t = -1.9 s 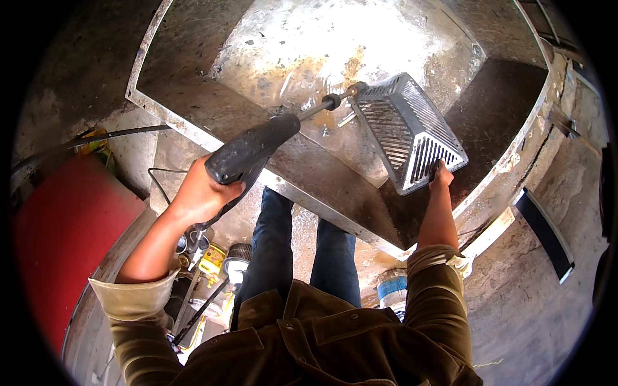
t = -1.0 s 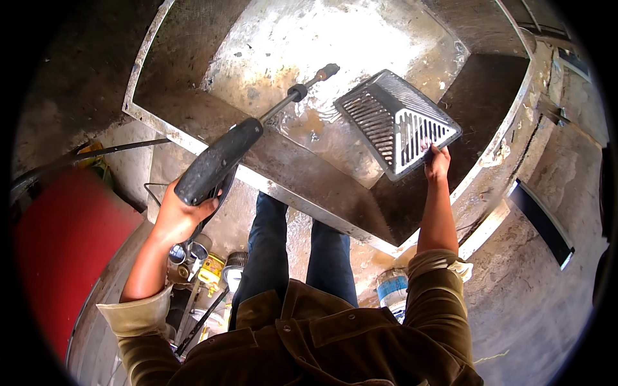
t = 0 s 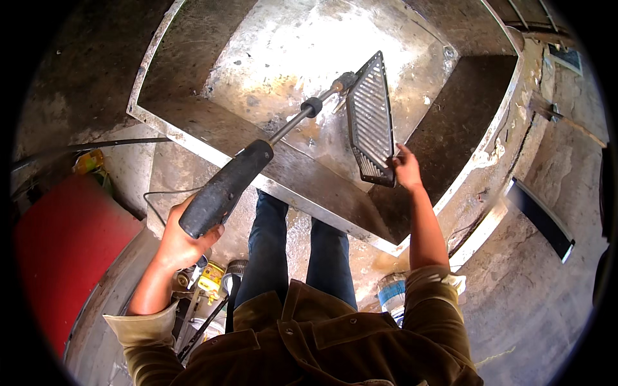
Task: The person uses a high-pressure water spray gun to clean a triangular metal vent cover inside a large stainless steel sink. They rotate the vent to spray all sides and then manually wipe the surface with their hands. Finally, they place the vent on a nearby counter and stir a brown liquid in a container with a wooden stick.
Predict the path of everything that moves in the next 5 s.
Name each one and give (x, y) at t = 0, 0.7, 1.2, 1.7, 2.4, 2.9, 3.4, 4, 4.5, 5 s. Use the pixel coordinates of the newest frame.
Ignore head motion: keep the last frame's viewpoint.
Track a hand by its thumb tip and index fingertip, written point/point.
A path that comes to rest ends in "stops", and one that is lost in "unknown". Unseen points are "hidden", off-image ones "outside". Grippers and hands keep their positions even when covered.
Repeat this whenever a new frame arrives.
triangular slotted metal vent cover: (372, 121) (371, 110) (370, 108) (363, 116) (373, 79) (381, 56) (376, 54) (378, 59) stops
black pressure washer spray gun: (251, 161) (253, 177) (265, 148) (233, 146) (227, 151) (239, 185) (232, 203) (239, 216) (239, 205) (237, 187)
left hand: (220, 231)/(219, 207) (209, 251)/(210, 230) (217, 221)/(218, 195) (204, 217)/(203, 191) (198, 222)/(197, 199) (195, 260)/(190, 237) (197, 280)/(190, 260) (205, 284)/(197, 266) (204, 278)/(198, 260) (200, 267)/(194, 247)
right hand: (394, 160)/(396, 147) (396, 126)/(398, 129) (394, 126)/(397, 129) (382, 156)/(384, 148) (388, 93)/(383, 85) (401, 95)/(402, 80) (402, 100)/(395, 80) (398, 102)/(399, 88) (396, 104)/(400, 90) (401, 103)/(401, 89)

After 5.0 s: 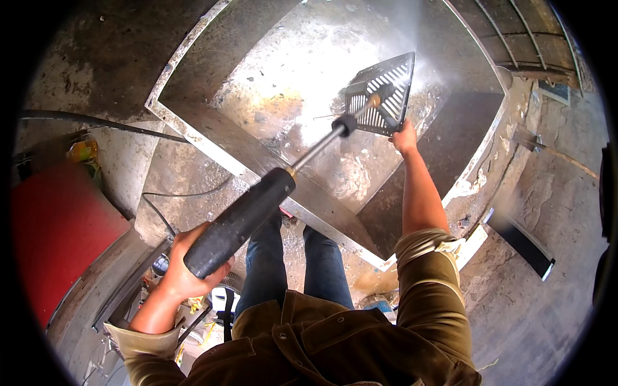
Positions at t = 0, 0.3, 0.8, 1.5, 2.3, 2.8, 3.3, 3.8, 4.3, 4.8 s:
triangular slotted metal vent cover: (382, 94) (383, 95) (381, 94) (382, 93) (386, 97) (387, 104) (392, 106) (384, 103) stops
black pressure washer spray gun: (270, 190) (272, 173) (267, 203) (276, 204) (278, 218) (274, 228) (276, 229) (277, 233) (269, 218) (267, 206)
left hand: (227, 260)/(224, 241) (232, 250)/(230, 228) (227, 270)/(223, 249) (232, 270)/(231, 242) (238, 274)/(235, 255) (235, 282)/(234, 259) (232, 281)/(233, 260) (233, 285)/(233, 266) (230, 268)/(232, 245) (236, 254)/(235, 234)
right hand: (397, 133)/(397, 121) (397, 134)/(397, 122) (395, 133)/(397, 123) (398, 132)/(399, 121) (404, 137)/(405, 125) (403, 128)/(399, 129) (411, 129)/(406, 130) (409, 125)/(402, 126) (411, 130)/(403, 132) (411, 128)/(404, 132)

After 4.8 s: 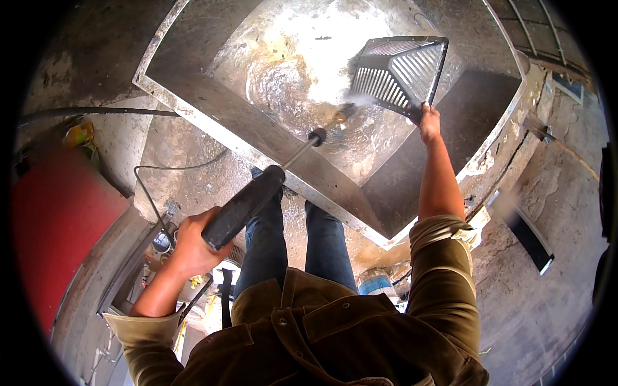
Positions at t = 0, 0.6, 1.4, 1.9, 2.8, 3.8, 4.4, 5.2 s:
triangular slotted metal vent cover: (400, 75) (400, 75) (397, 72) (396, 70) (398, 76) (412, 123) (421, 201) (379, 311)
black pressure washer spray gun: (265, 185) (271, 183) (281, 196) (279, 195) (291, 170) hidden hidden hidden
left hand: (230, 239)/(229, 218) (237, 234)/(233, 218) (238, 254)/(237, 224) (232, 260)/(228, 239) (235, 240)/(233, 221) unknown
right hand: (424, 103)/(417, 106) (422, 101)/(416, 104) (411, 98)/(413, 102) (409, 99)/(415, 93) (412, 106)/(417, 102) (450, 149)/(444, 149) (448, 249)/(447, 239) (380, 356)/(382, 351)

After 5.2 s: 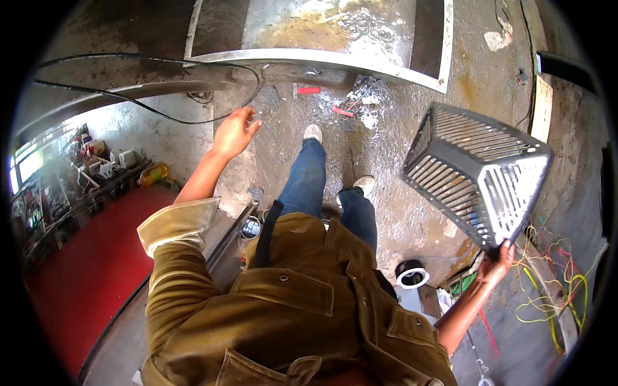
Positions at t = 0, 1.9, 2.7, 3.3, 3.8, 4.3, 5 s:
triangular slotted metal vent cover: (478, 176) (405, 130) (402, 135) (400, 128) stops
steel wool scrubber: hidden (387, 90) (416, 112) (409, 101) stops
left hand: (259, 124)/(253, 115) (375, 98)/(373, 95) (420, 132)/(420, 131) (420, 117)/(418, 116) (415, 129)/(416, 127) (419, 119)/(419, 118) (418, 116)/(416, 115)
right hand: (507, 242)/(508, 236) (413, 149)/(422, 135) (413, 142)/(416, 135) (408, 138)/(411, 131) stops

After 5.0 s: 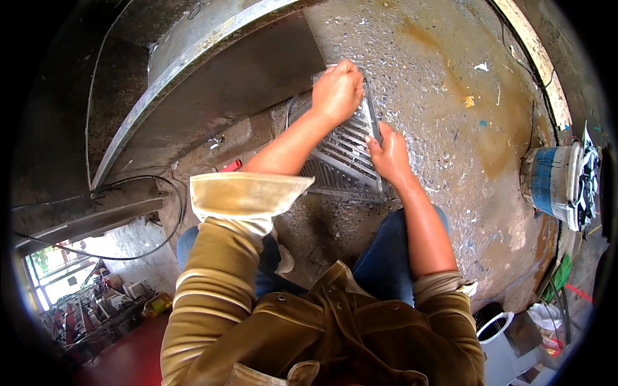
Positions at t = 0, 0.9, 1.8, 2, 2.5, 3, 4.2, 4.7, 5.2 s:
steel wool scrubber: (319, 77) (313, 79) (309, 74) (311, 78) (316, 89) hidden (355, 139) (349, 130) (343, 122)
left hand: (359, 96)/(355, 95) (354, 88)/(351, 88) (353, 80)/(346, 79) (346, 75)/(339, 76) (355, 105)/(349, 102) (361, 125)/(363, 121) (358, 143)/(359, 133) (344, 137)/(350, 129) (348, 144)/(359, 139)
right hand: (366, 139)/(373, 138) (366, 140)/(375, 139) (364, 143)/(369, 137) (363, 142)/(368, 137) (364, 138)/(369, 135) (374, 123)/(366, 130) (369, 125)/(368, 122) stops

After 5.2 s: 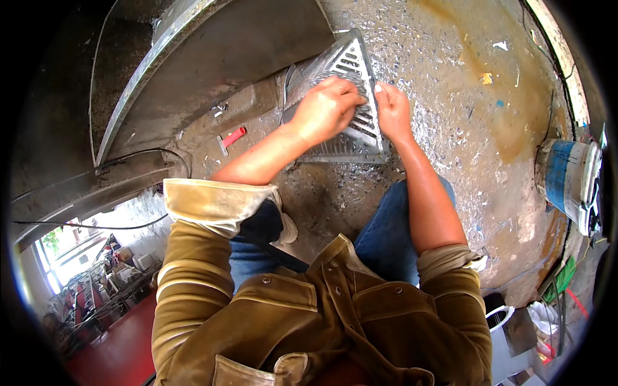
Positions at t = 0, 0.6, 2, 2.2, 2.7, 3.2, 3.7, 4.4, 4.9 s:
triangular slotted metal vent cover: (338, 101) (333, 100) (394, 91) (393, 95) (392, 93) (385, 92) (374, 99) (383, 93) (383, 91)
steel wool scrubber: (346, 85) (343, 91) (359, 139) (375, 146) (392, 147) (386, 142) (365, 135) (380, 135) hidden
left hand: (351, 109)/(363, 103) (358, 122)/(371, 115) (371, 147)/(367, 132) (390, 160)/(382, 137) (388, 167)/(395, 163) (383, 165)/(394, 160) (366, 152)/(376, 146) (379, 157)/(386, 154) (389, 152)/(393, 150)
right hand: (377, 86)/(372, 86) (376, 88)/(373, 88) (433, 91)/(426, 87) (434, 108)/(427, 100) (427, 113)/(421, 107) (423, 111)/(417, 104) (406, 126)/(400, 123) (415, 119)/(408, 114) (416, 116)/(408, 112)

